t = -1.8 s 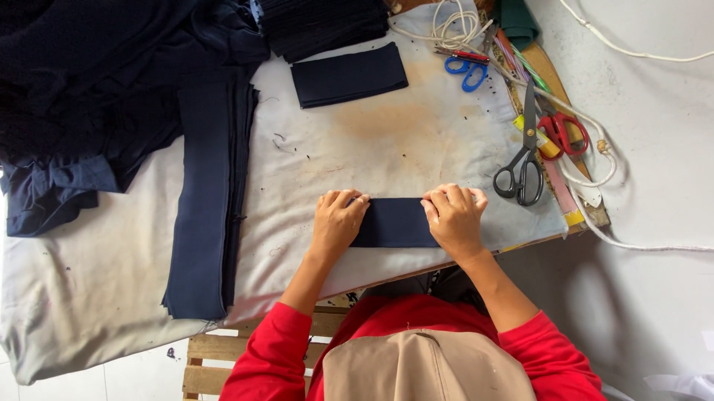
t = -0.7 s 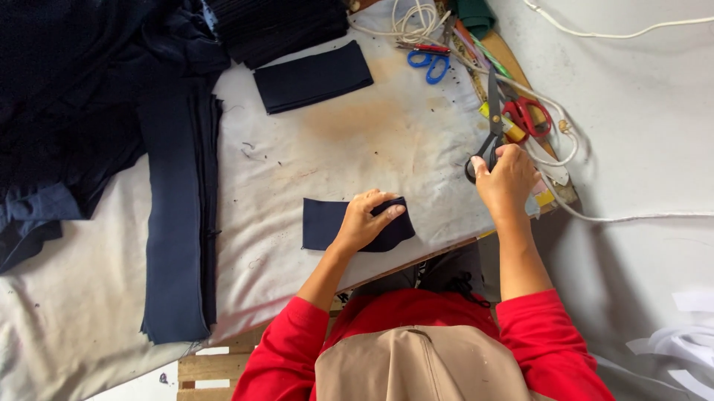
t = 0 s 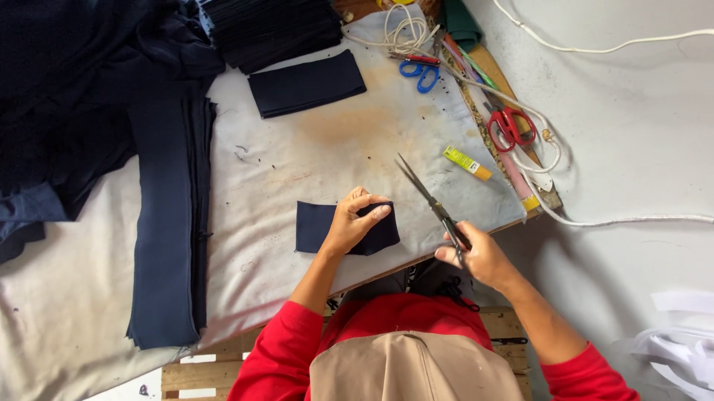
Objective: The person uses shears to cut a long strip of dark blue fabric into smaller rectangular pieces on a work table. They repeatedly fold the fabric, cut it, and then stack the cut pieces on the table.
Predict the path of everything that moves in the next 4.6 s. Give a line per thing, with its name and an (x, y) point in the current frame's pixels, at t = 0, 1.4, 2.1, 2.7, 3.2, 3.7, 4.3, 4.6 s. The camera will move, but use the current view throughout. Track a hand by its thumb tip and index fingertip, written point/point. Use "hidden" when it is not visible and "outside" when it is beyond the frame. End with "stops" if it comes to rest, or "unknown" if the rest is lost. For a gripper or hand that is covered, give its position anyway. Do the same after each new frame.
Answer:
folded navy fabric piece: (346, 227) (345, 228) (380, 200) (306, 83) stops
large black shears: (440, 212) (431, 204) (424, 163) stops
long navy fabric strip: (163, 223) (163, 223) (163, 223) (163, 223) (163, 223) (168, 216) (161, 211) (281, 220)
left hand: (386, 209)/(386, 200) (386, 211)/(386, 202) (351, 231)/(347, 216) (262, 91)/(248, 87) (210, 141)/(200, 138) (152, 202)/(151, 203) (142, 197)/(145, 207) (313, 223)/(313, 225)
right hand: (435, 255)/(447, 240) (433, 239)/(455, 237) (412, 166)/(409, 167) (353, 65)/(358, 56) (370, 136)/(376, 122) (405, 201)/(403, 194) (402, 212)/(399, 206) (360, 216)/(359, 199)

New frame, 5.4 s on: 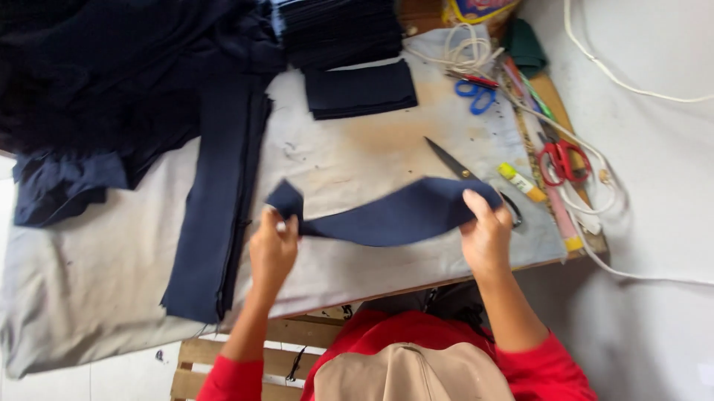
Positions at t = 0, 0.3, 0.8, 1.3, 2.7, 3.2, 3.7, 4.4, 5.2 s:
large black shears: (469, 176) (469, 176) (469, 176) (469, 176) (474, 301) (479, 291) (480, 290) (479, 289) (479, 284)
long navy fabric strip: (382, 221) (426, 137) (426, 158) (426, 160) (434, 161) (435, 163) (433, 163) (434, 162) (438, 157)
yellow glue stick: (522, 183) (522, 183) (518, 181) (543, 93) (537, 85) stops
left hand: (292, 221)/(282, 219) (353, 48)/(345, 41) (408, 199)/(388, 190) (407, 206)/(390, 199) (440, 233)/(438, 199) (440, 239)/(439, 203) (441, 238)/(440, 204) (441, 238)/(440, 203) (442, 242)/(435, 197)
right hand: (463, 191)/(470, 186) (474, 250)/(473, 240) (512, 200)/(525, 184) (554, 114)/(566, 98) (457, 339)/(453, 337) (464, 326)/(457, 325) (463, 323)/(457, 324) (458, 320)/(468, 338) (456, 305)/(452, 317)

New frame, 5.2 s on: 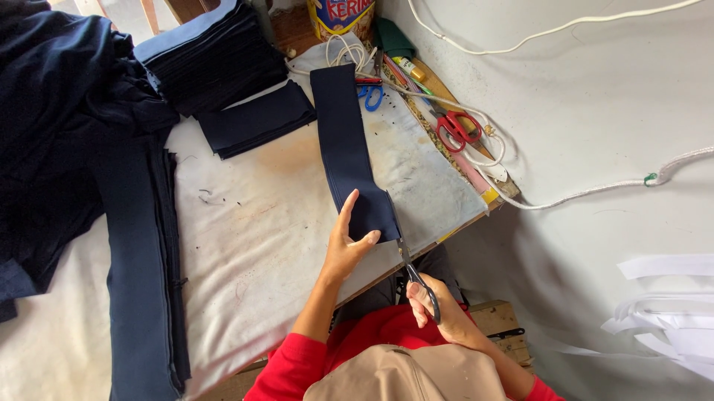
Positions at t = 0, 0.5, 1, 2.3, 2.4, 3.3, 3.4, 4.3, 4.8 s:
long navy fabric strip: (347, 156) (345, 155) (350, 159) (352, 163) (351, 162) (353, 164) (353, 164) (356, 172) (357, 173)
right hand: (408, 285)/(410, 298) (403, 285)/(414, 304) (407, 282)/(414, 301) (407, 267)/(404, 286) (406, 266)/(404, 284) (404, 267)/(404, 287) (402, 267)/(404, 288) (407, 261)/(400, 282) (402, 267)/(404, 287)

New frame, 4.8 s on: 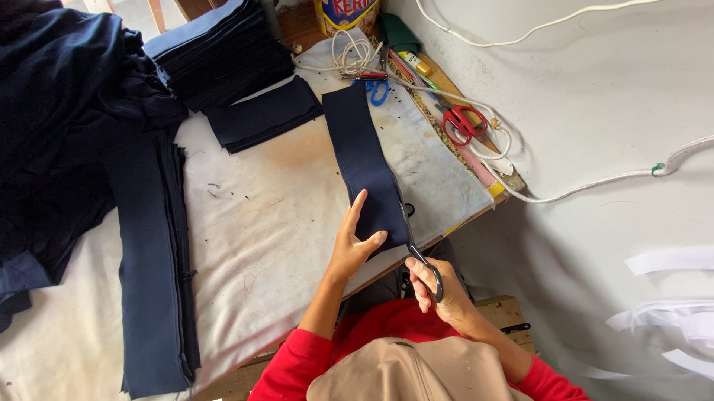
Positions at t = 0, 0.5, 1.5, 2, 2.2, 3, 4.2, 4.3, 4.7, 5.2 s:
large black shears: (411, 238) (409, 232) (407, 233) (407, 287) (419, 295) (416, 282) (404, 247) (403, 221) (412, 268) (407, 272)
long navy fabric strip: (364, 167) (366, 175) (364, 173) (344, 274) (328, 281) (359, 247) (361, 216) (350, 170) (350, 213) (352, 218)
left hand: (387, 233)/(364, 188) (387, 237)/(365, 190) (368, 214)/(365, 197) (341, 307)/(332, 243) (335, 280)/(315, 252) (377, 263)/(347, 223) (372, 225)/(338, 177) (368, 193)/(324, 135) (372, 241)/(351, 212) (374, 254)/(348, 222)
right hand: (409, 260)/(410, 280) (412, 249)/(404, 268) (409, 257)/(411, 278) (432, 324)/(447, 321) (439, 332)/(455, 331) (438, 321)/(434, 325) (409, 274)/(411, 288) (406, 255)/(411, 268) (414, 291)/(427, 311) (413, 296)/(414, 311)

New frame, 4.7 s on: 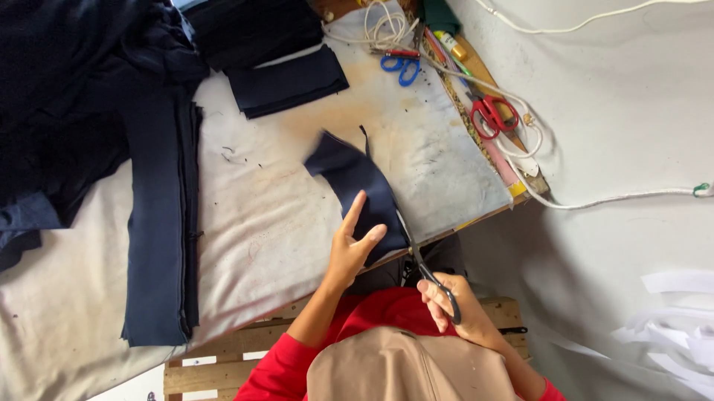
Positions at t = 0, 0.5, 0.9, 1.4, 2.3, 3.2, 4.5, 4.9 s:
large black shears: (418, 258) (413, 262) (412, 262) (412, 256) (415, 235) stops
long navy fabric strip: (363, 195) (364, 200) (363, 198) (364, 199) (371, 183) (375, 185) (375, 188) (372, 192)
left hand: (382, 226)/(363, 194) (381, 240)/(359, 204) (381, 239)/(357, 204) (374, 230)/(361, 204) (381, 202)/(371, 164) (384, 212)/(371, 168) (377, 207)/(362, 164) (372, 196)/(365, 169)
right hand: (418, 282)/(428, 303) (416, 286)/(415, 301) (409, 284)/(415, 301) (410, 284)/(424, 301) (414, 260)/(414, 270) (405, 266)/(414, 281) stops

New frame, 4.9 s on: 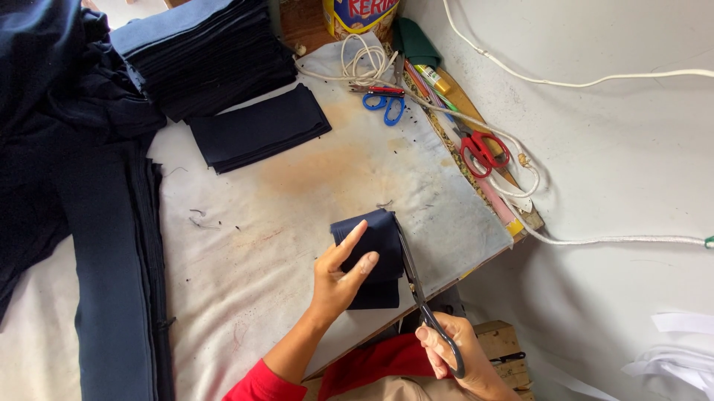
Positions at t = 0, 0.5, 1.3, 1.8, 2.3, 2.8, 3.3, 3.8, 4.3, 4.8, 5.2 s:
large black shears: (419, 295) (421, 294) (419, 295) (421, 290) (420, 290) (417, 296) (421, 293) (419, 289) (426, 286) (427, 286) (439, 256)
long navy fabric strip: (373, 252) (378, 249) (372, 253) (380, 249) (378, 248) (375, 255) (381, 251) (380, 250) (391, 258) (391, 259) (361, 241)
left hand: (372, 257)/(362, 226) (382, 274)/(364, 219) (376, 260)/(359, 222) (385, 277)/(369, 222) (384, 275)/(367, 220) (370, 257)/(364, 225) (381, 276)/(372, 224) (381, 275)/(370, 224) (390, 283)/(386, 234) (390, 284)/(388, 238) (353, 252)/(330, 208)
right hand: (416, 329)/(431, 345) (425, 333)/(420, 339) (412, 327)/(430, 345) (427, 327)/(419, 336) (415, 323)/(424, 343) (414, 330)/(425, 346) (418, 330)/(420, 338) (413, 323)/(426, 343) (430, 325)/(418, 327) (422, 316)/(425, 333) (433, 287)/(426, 278)

